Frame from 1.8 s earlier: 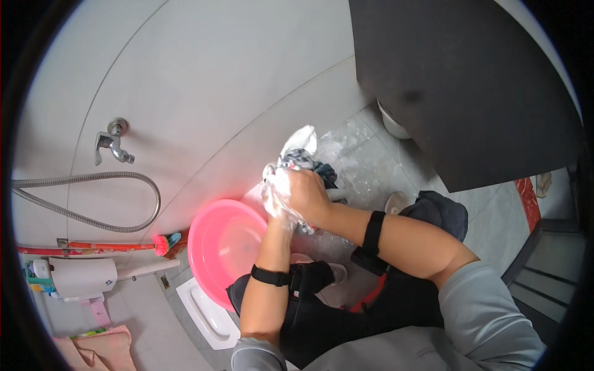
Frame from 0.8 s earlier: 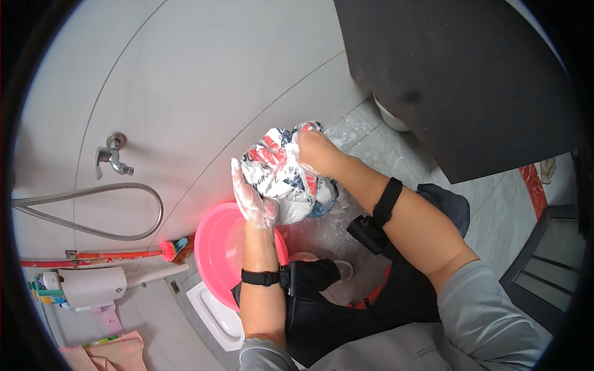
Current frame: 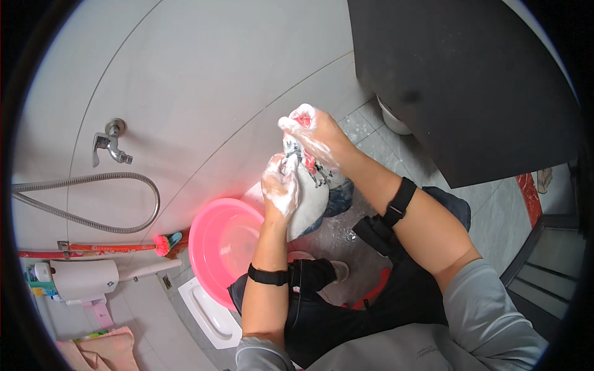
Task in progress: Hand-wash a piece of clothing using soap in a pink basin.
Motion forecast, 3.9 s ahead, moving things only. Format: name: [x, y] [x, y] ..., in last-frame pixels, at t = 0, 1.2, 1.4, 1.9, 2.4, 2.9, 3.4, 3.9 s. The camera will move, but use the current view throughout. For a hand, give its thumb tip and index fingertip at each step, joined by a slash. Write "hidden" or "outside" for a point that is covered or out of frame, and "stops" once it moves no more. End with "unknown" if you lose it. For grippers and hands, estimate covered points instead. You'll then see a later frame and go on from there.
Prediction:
white and blue printed garment: [309, 176] [301, 171] [298, 176] [301, 179] [300, 164] [302, 176] stops
left hand: [295, 161]/[295, 153] [321, 171]/[281, 134] [320, 182]/[298, 149] [305, 166]/[294, 157] [309, 165]/[286, 136] [309, 170]/[297, 157] [296, 164]/[286, 153] [295, 164]/[283, 149]
right hand: [285, 124]/[292, 130] [285, 137]/[286, 140] [278, 159]/[281, 155] [274, 149]/[269, 143] [298, 114]/[289, 121] [283, 127]/[288, 141] [281, 161]/[293, 153] [283, 148]/[285, 150]

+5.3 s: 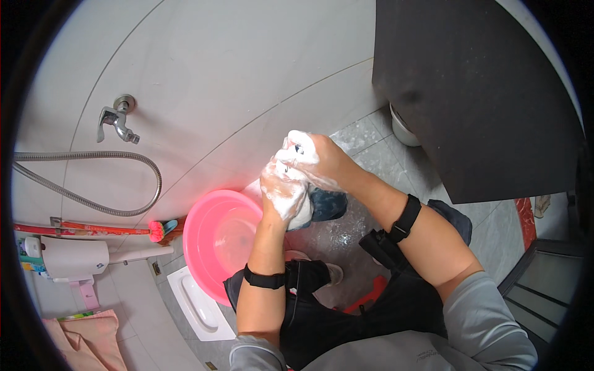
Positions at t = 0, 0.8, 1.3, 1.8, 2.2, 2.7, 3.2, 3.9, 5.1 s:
left hand: [301, 171]/[298, 156] [303, 174]/[295, 160] [303, 175]/[299, 158] [313, 171]/[310, 153] [302, 175]/[303, 145] [311, 165]/[309, 155] [297, 154]/[302, 147] [288, 152]/[300, 149] [295, 152]/[306, 154]
right hand: [283, 163]/[288, 156] [281, 168]/[284, 165] [285, 174]/[284, 170] [301, 149]/[299, 150] [303, 150]/[301, 140] [309, 136]/[311, 141] [307, 154]/[308, 139] [299, 163]/[302, 142] [307, 147]/[304, 139]

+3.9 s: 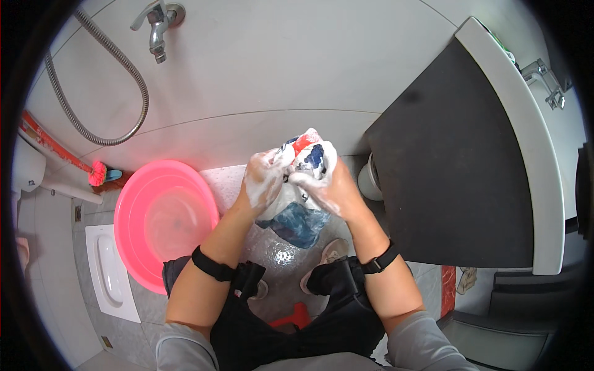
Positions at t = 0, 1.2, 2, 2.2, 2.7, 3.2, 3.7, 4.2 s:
right hand: [299, 170]/[308, 152] [314, 160]/[311, 151] [309, 166]/[307, 154] [307, 163]/[306, 154] [309, 164]/[305, 155] [308, 165]/[305, 154] [310, 163]/[307, 153] [307, 166]/[305, 154]

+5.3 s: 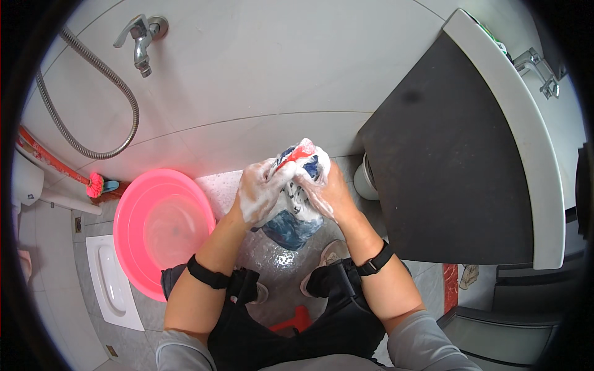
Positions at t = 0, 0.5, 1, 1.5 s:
left hand: [291, 167]/[295, 169] [286, 163]/[288, 169] [264, 149]/[274, 158] [267, 151]/[279, 160]
right hand: [294, 174]/[297, 159] [291, 173]/[301, 157] [301, 161]/[305, 158] [291, 165]/[303, 162]

